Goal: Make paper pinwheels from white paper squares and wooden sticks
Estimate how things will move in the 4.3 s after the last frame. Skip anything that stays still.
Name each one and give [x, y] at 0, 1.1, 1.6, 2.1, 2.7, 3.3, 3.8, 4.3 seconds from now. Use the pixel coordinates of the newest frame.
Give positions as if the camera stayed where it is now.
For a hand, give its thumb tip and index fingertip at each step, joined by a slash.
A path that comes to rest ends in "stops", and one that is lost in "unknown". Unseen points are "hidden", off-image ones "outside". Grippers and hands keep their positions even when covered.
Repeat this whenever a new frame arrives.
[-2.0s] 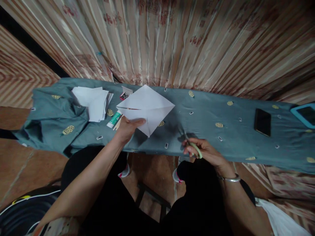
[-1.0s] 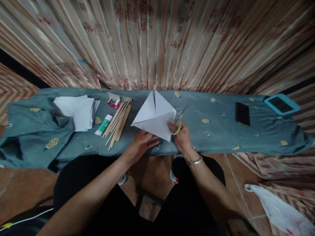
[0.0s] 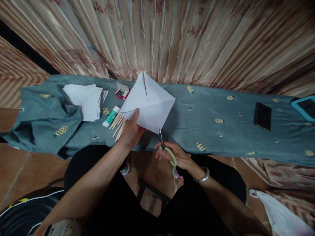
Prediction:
white paper square with diagonal cuts: [148, 105] [150, 107] [149, 105] [148, 105] [148, 105] [148, 105] [156, 112] [156, 111]
left hand: [140, 107]/[141, 107] [141, 110]/[142, 106] [141, 108]/[139, 102] [141, 108]/[139, 103] [140, 107]/[140, 104] [153, 117]/[145, 104] [158, 123]/[155, 122] [159, 123]/[155, 118]

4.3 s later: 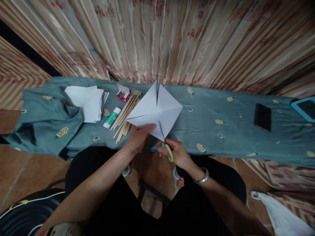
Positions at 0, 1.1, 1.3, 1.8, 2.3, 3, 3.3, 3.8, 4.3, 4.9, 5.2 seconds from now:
white paper square with diagonal cuts: [157, 113] [159, 114] [159, 114] [159, 114] [144, 108] [163, 134] [167, 119] [148, 107] [152, 108] stops
green-handled scissors: [165, 143] [166, 143] [166, 143] [166, 142] [173, 149] [187, 129] [191, 121] [173, 140] [165, 145] stops
left hand: [160, 125]/[156, 119] [160, 127]/[157, 122] [160, 127]/[157, 123] [160, 127]/[157, 123] [146, 119]/[141, 112] [155, 137]/[156, 133] [160, 136]/[164, 127] [150, 118]/[146, 113] [153, 119]/[150, 114] [154, 121]/[151, 117] [154, 121]/[150, 117]
right hand: [156, 150]/[157, 148] [156, 149]/[158, 146] [156, 148]/[159, 147] [156, 148]/[159, 147] [168, 159]/[168, 156] [176, 135]/[179, 131] [178, 124]/[184, 122] [164, 143]/[163, 141] [155, 150]/[155, 151] [157, 148]/[157, 150] [156, 148]/[156, 149]

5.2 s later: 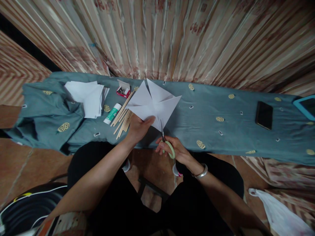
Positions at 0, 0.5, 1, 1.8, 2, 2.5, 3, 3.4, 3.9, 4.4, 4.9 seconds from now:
white paper square with diagonal cuts: [155, 106] [154, 105] [153, 105] [157, 107] [156, 107] [159, 109] [159, 110] [160, 111] [159, 111] [157, 112] [161, 121]
green-handled scissors: [165, 140] [164, 141] [164, 140] [166, 139] [166, 139] [166, 139] [167, 139] [167, 138] [167, 138] [167, 142] [202, 125]
left hand: [154, 117]/[151, 113] [155, 116]/[152, 116] [154, 116]/[151, 114] [157, 119]/[156, 114] [157, 120]/[155, 115] [158, 121]/[157, 117] [159, 123]/[157, 121] [160, 124]/[157, 123] [159, 124]/[157, 123] [157, 123]/[154, 119] [158, 129]/[155, 122]
right hand: [156, 144]/[156, 145] [156, 145]/[157, 145] [155, 145]/[157, 146] [155, 144]/[158, 144] [155, 145]/[159, 145] [156, 143]/[159, 144] [156, 143]/[158, 143] [156, 142]/[159, 144] [155, 142]/[160, 144] [157, 148]/[158, 144] [202, 131]/[208, 123]

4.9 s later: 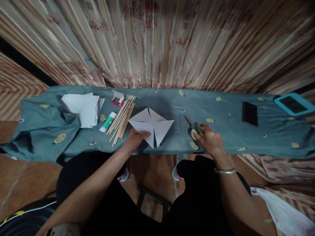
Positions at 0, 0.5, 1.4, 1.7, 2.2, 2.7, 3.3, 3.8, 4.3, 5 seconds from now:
green and white glue stick: [108, 123] [108, 123] [108, 123] [108, 123] [108, 124] [126, 133] [152, 135] [145, 144] [150, 136] [152, 137]
white glue stick cap: [113, 115] [113, 115] [113, 115] [113, 115] [112, 117] [127, 121] [159, 125] [144, 140] [137, 137] [139, 140]
left hand: [152, 134]/[148, 128] [153, 136]/[148, 126] [151, 142]/[152, 131] [152, 142]/[152, 129] [109, 126]/[108, 120] [127, 135]/[131, 130] [151, 144]/[153, 147] [148, 146]/[148, 136] [141, 142]/[140, 134] [143, 145]/[143, 138]
right hand: [194, 133]/[199, 125] [189, 127]/[189, 123] [171, 125]/[169, 119] [175, 125]/[173, 118] [163, 125]/[161, 118] [142, 134]/[139, 129] [153, 134]/[149, 130] [144, 151]/[143, 145] [153, 138]/[152, 132] [152, 136]/[149, 134]

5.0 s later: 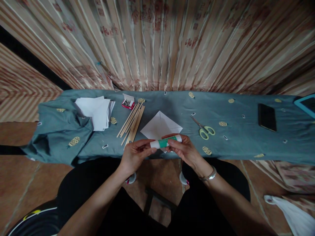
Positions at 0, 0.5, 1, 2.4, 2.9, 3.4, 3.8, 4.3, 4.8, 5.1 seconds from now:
green and white glue stick: [166, 142] [164, 144] [166, 147] [184, 139] [188, 131] [183, 135] [166, 147] [173, 139] [171, 120] [170, 122]
white glue stick cap: [155, 145] [152, 148] [154, 151] [117, 126] stops
left hand: [158, 150]/[156, 142] [158, 154]/[156, 142] [159, 156]/[160, 147] [115, 131]/[116, 117] unknown
right hand: [167, 142]/[163, 139] [167, 146]/[162, 139] [165, 152]/[162, 145] [187, 139]/[182, 135] [192, 131]/[186, 129] [188, 138]/[182, 133] [174, 150]/[165, 147] [176, 142]/[175, 136] [171, 116]/[172, 121] [167, 118]/[171, 121]

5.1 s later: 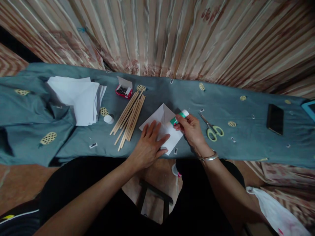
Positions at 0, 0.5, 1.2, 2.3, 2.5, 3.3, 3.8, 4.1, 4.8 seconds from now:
green and white glue stick: [177, 119] [175, 120] [172, 120] [171, 124] [172, 124] [175, 121] [173, 121] [172, 122] [179, 121]
right hand: [175, 115]/[177, 118] [172, 116]/[176, 119] [167, 119]/[173, 120] [167, 124]/[172, 124] [168, 124]/[173, 124] [170, 121]/[176, 123] [169, 121]/[174, 121] [167, 122]/[172, 123] [182, 120]/[182, 118]

